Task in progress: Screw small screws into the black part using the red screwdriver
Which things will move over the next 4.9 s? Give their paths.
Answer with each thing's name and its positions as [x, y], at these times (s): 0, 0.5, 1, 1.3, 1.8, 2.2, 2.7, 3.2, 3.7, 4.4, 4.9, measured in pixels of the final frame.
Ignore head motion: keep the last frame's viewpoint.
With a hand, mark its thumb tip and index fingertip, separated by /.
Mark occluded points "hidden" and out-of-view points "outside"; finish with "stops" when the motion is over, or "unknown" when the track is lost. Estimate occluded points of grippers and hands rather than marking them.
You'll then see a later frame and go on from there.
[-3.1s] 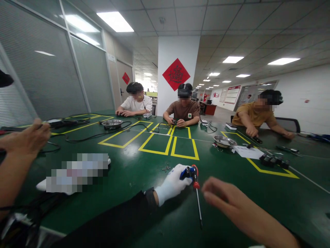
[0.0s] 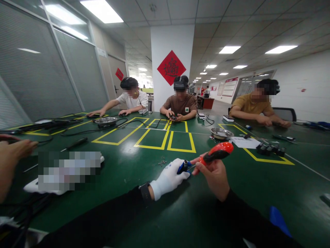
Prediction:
red and black screwdriver: [209, 157] [212, 155] [214, 157] [211, 155] [211, 155] [214, 157] [215, 160] [215, 160] [215, 160] [211, 155] [210, 154]
right hand: [198, 162]/[202, 158] [201, 158]/[205, 157] [203, 155]/[205, 151] [202, 160]/[204, 153] [203, 160]/[202, 154] [204, 157]/[207, 150] [203, 160]/[206, 160] [202, 160]/[206, 157] [201, 160]/[204, 157] [204, 160]/[203, 151] [204, 159]/[205, 150]

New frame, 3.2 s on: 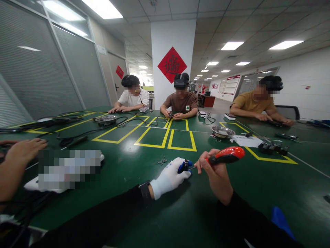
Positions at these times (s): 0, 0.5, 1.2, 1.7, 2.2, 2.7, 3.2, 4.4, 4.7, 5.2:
red and black screwdriver: [217, 159] [216, 159] [212, 154] [211, 153] [215, 158] [217, 160] [215, 161] [216, 161] [219, 161] [222, 159]
left hand: [188, 172]/[189, 168] [188, 172]/[189, 168] [188, 172]/[188, 168] [188, 172]/[188, 168] [188, 172]/[189, 167] [189, 172]/[189, 168] [189, 175]/[189, 165] [189, 172]/[189, 167] [188, 173]/[190, 157] [189, 177]/[186, 151]
right hand: [203, 159]/[207, 156] [202, 159]/[205, 156] [204, 159]/[204, 150] [204, 158]/[205, 149] [206, 161]/[206, 152] [208, 158]/[210, 153] [202, 163]/[201, 161] [202, 161]/[204, 161] [223, 151]/[221, 157] [234, 152]/[224, 162]

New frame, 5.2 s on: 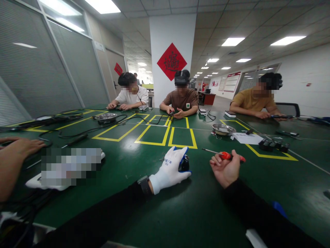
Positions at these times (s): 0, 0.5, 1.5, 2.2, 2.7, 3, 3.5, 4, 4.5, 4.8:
red and black screwdriver: [224, 156] [219, 151] [190, 160] [200, 154] [201, 153] [192, 154] [191, 163] stops
small metal screw: hidden hidden hidden hidden hidden hidden hidden [189, 171] [191, 160] [188, 164]
left hand: [190, 173]/[188, 148] [179, 162]/[176, 139] [169, 154]/[166, 147] [168, 150]/[167, 146] [170, 146]/[173, 152] [167, 142]/[168, 148] [178, 153]/[179, 163] [186, 167]/[186, 175] [178, 154]/[177, 152] [188, 171]/[184, 151]
right hand: [236, 149]/[226, 158] [214, 148]/[214, 150] [196, 158]/[197, 158] [209, 150]/[209, 155] [212, 150]/[210, 153] [193, 165]/[191, 158] [190, 166]/[191, 157] [190, 172]/[189, 172] [194, 162]/[194, 163] [190, 164]/[190, 166]

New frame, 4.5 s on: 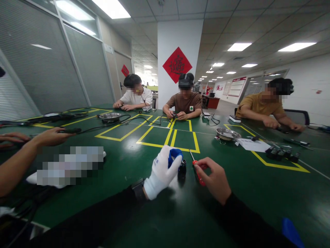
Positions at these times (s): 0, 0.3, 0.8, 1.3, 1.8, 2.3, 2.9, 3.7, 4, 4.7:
red and black screwdriver: [197, 169] [197, 169] [197, 169] [197, 169] [198, 175] [202, 180] [215, 156] [216, 165] [216, 165] [221, 166]
small metal screw: [193, 165] [191, 169] [187, 170] [185, 171] hidden hidden hidden hidden hidden hidden
left hand: [181, 159]/[179, 156] [190, 176]/[187, 155] [187, 177]/[189, 158] [188, 178]/[189, 166] [189, 175]/[190, 160] [190, 178]/[190, 159] [189, 175]/[189, 160] [188, 176]/[187, 163] [189, 174]/[187, 163] [188, 173]/[186, 167]
right hand: [197, 167]/[196, 168] [193, 169]/[193, 171] [191, 172]/[189, 174] [189, 174]/[187, 176] [204, 171]/[194, 169] [205, 176]/[196, 178] [208, 161]/[207, 158] [205, 171]/[201, 164] [205, 170]/[200, 163] [203, 163]/[209, 163]

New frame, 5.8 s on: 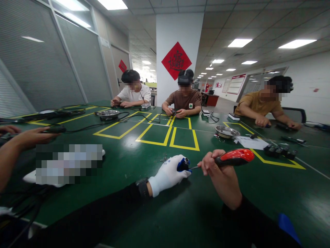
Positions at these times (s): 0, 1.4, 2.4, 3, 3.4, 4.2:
right hand: [210, 159]/[212, 157] [206, 164]/[207, 159] [207, 162]/[210, 161] [208, 161]/[210, 156] [206, 161]/[206, 159] [207, 167]/[209, 162]

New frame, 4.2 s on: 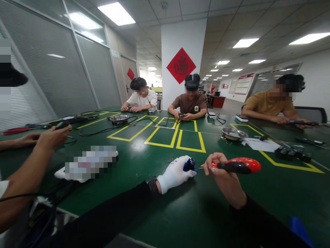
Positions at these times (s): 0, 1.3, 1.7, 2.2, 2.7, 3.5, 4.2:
red and black screwdriver: [229, 166] [223, 156] [224, 172] [239, 159] [232, 160] [223, 161] [200, 162]
left hand: [196, 173]/[193, 166] [195, 172]/[194, 166] [194, 172]/[194, 167] [194, 171]/[195, 157] [195, 173]/[190, 150] [171, 142]/[172, 136] [172, 152]/[170, 144]
right hand: [212, 166]/[214, 162] [215, 158]/[212, 151] [206, 168]/[210, 164] [229, 156]/[224, 159] unknown

